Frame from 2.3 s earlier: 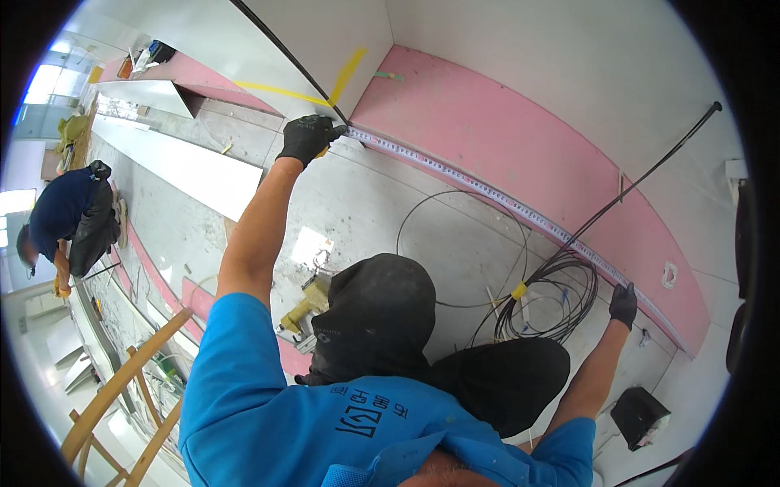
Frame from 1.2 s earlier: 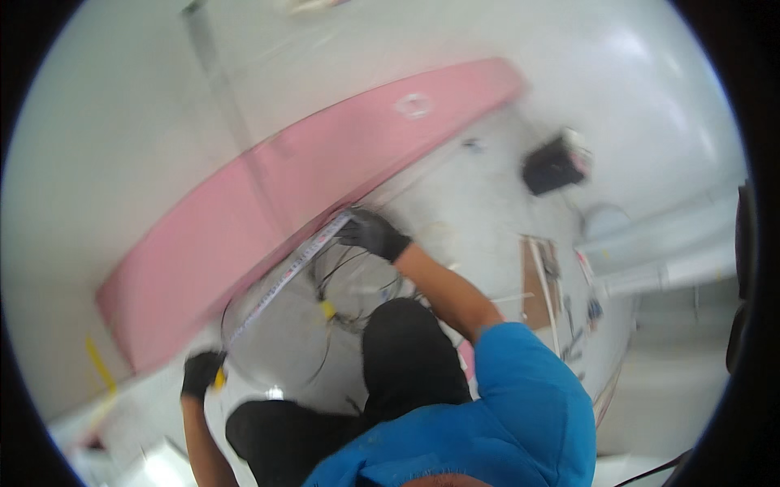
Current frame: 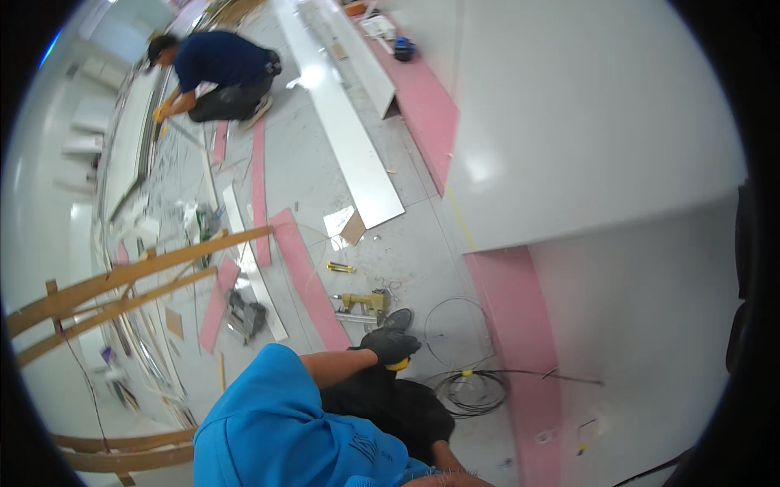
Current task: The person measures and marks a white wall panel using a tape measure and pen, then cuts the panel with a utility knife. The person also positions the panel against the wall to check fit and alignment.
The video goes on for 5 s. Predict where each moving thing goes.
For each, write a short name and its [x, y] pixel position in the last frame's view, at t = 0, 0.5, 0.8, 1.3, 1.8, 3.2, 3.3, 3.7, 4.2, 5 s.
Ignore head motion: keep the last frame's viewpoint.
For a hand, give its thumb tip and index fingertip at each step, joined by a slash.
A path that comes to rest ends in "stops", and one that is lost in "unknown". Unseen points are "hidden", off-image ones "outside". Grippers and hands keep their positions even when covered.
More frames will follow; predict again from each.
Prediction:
yellow tape measure: [396, 360] [342, 300] [294, 273] [255, 234] [196, 214] [126, 193] [122, 187] [130, 179] [130, 157] [130, 163]
left hand: [411, 348]/[409, 347] [333, 272]/[342, 283] [282, 245]/[293, 256] [242, 222]/[252, 224] [185, 212]/[193, 211] [123, 193]/[127, 192] [119, 189]/[123, 187] [129, 178]/[132, 178] [132, 151]/[135, 153] [132, 167]/[135, 163]
right hand: [429, 409]/[433, 410] [498, 354]/[499, 353] [503, 316]/[503, 315] [452, 144]/[453, 149] [325, 67]/[323, 71] [161, 118]/[161, 119] [159, 115]/[159, 116] [163, 94]/[165, 95] [151, 101]/[154, 101] [156, 127]/[158, 126]

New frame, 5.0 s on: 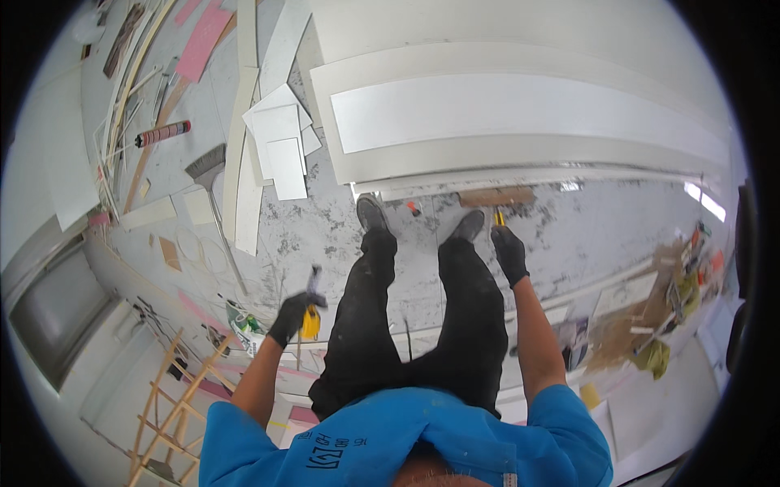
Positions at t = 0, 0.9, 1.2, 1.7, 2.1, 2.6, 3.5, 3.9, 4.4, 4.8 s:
yellow tape measure: [310, 324] [331, 138] [323, 144] [284, 158] [284, 159] [316, 153] [420, 142] [347, 189] [505, 182] [519, 237]
long glossy white wall panel: [518, 107] [492, 95] [502, 106] [490, 107] [491, 111] [541, 115] stops
left hand: [311, 296]/[322, 304] [320, 117]/[328, 129] [315, 118]/[322, 130] [278, 135]/[284, 145] [275, 135]/[281, 146] [312, 124]/[320, 134] [447, 134]/[436, 142] [309, 154]/[305, 165] [525, 163]/[519, 175] [498, 168]/[501, 169]
right hand: [493, 235]/[494, 233] [441, 142]/[438, 124] [446, 156]/[441, 132] [435, 159]/[430, 143] [435, 154]/[431, 141] [421, 136]/[419, 115] [495, 116]/[484, 115] [612, 124]/[605, 123] [551, 146]/[541, 139] [535, 204]/[525, 207]

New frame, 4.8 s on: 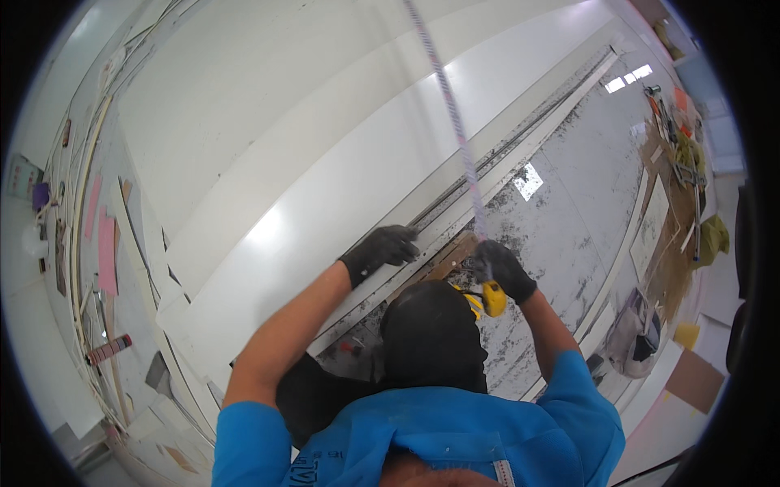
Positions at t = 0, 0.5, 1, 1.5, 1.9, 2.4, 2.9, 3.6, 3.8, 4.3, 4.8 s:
yellow tape measure: [492, 297] [547, 345] [544, 346] [552, 356] [552, 361] [437, 234] [223, 352] [271, 292] [223, 365] [309, 274] [317, 266]
long glossy white wall panel: [353, 170] [355, 173] [361, 161] [363, 174] [362, 171] [406, 122] stops
left hand: [405, 241]/[413, 237] [345, 196]/[351, 206] [359, 164]/[361, 174] [361, 162]/[365, 171] [343, 174]/[349, 180] [455, 207]/[457, 207] [233, 330]/[236, 323] [283, 262]/[288, 273] [220, 341]/[226, 348] [326, 248]/[328, 261] [338, 235]/[342, 248]
right hand: [483, 244]/[475, 257] [540, 314]/[538, 323] [545, 323]/[543, 329] [556, 341]/[553, 344] [554, 349]/[551, 348] [449, 205]/[436, 204] [476, 87]/[466, 89] [450, 106]/[445, 106] [490, 73]/[484, 74] [476, 104]/[471, 105] [480, 106]/[476, 107]

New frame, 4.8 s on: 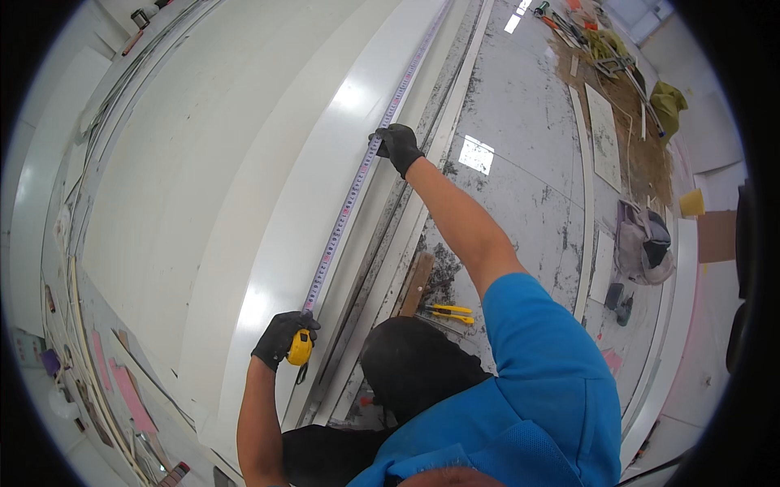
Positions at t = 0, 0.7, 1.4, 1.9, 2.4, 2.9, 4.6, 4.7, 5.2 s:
yellow tape measure: [300, 347] [287, 391] [286, 420] [285, 435] [276, 436] [268, 472] outside stops
blue pencil: hidden hidden hidden hidden hidden [275, 256] [310, 247] [297, 243] [315, 234]
left hand: [304, 314]/[313, 323] [290, 364]/[300, 373] [280, 419]/[288, 427] [280, 416]/[287, 425] [272, 414]/[278, 422] [263, 453]/[268, 462] [261, 475]/[268, 480] stops
right hand: [377, 129]/[375, 132] [335, 138]/[325, 132] [256, 454]/[245, 447] [249, 479]/[239, 470] [231, 482]/[217, 467] [235, 222]/[238, 219] [293, 250]/[290, 236] [294, 250]/[299, 252] [312, 264]/[312, 265]

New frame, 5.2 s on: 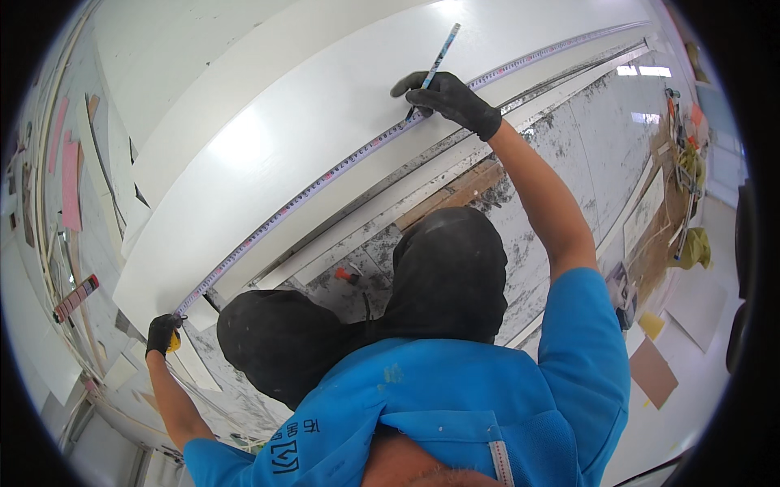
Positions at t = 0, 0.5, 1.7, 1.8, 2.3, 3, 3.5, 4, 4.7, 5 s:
yellow tape measure: [173, 341] [173, 339] [173, 337] [171, 336] hidden hidden [194, 285] [171, 238] [165, 244] [165, 244]
blue pencil: [433, 72] [438, 79] [427, 79] [450, 75] [493, 76] [526, 30] [487, 7] outside [370, 9] [360, 8]
left hand: [173, 317]/[177, 327] [171, 317]/[176, 324] [172, 315]/[178, 323] [170, 313]/[175, 320] [201, 312]/[208, 305] [217, 294]/[226, 293] [194, 235]/[200, 243] [175, 205]/[174, 223] stops
right hand: [406, 97]/[401, 99] [403, 114]/[401, 113] [395, 107]/[395, 111] [412, 86]/[407, 93] [500, 70]/[486, 68] [507, 30]/[502, 30] [509, 24]/[497, 26] outside/[378, 8] [343, 40]/[343, 43] [340, 43]/[342, 46]

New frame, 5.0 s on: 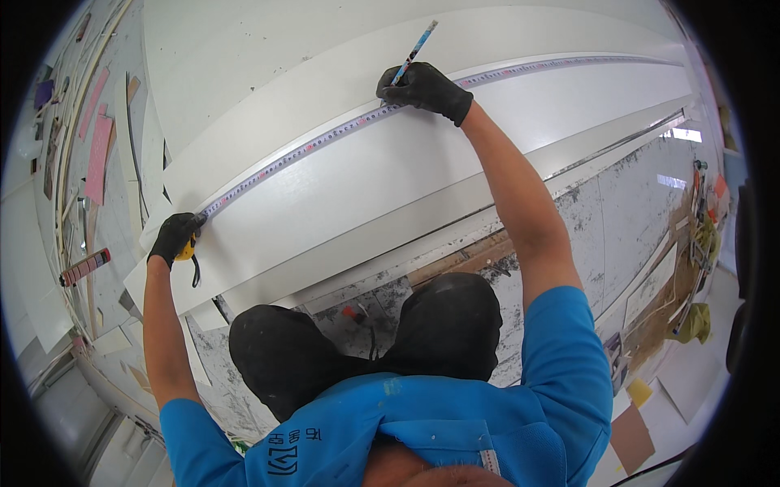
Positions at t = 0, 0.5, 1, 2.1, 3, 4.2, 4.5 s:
yellow tape measure: [185, 248] [186, 249] [185, 249] [283, 251] hidden hidden [220, 345]
blue pencil: [411, 58] [411, 59] [409, 59] [184, 477] [425, 399] hidden hidden
long glossy white wall panel: [390, 158] [390, 158] [390, 158] [323, 257] [232, 231] [288, 192] [306, 188]
left hand: [199, 218]/[194, 234] [199, 219]/[194, 235] [199, 218]/[193, 235] [311, 210]/[311, 210] [366, 248]/[360, 237] [262, 328]/[260, 325] [187, 276]/[185, 268]
right hand: [385, 93]/[387, 95] [386, 92]/[387, 95] [385, 92]/[386, 95] [300, 404]/[206, 455] [403, 198]/[397, 182] [282, 170]/[290, 167] [333, 184]/[342, 172]

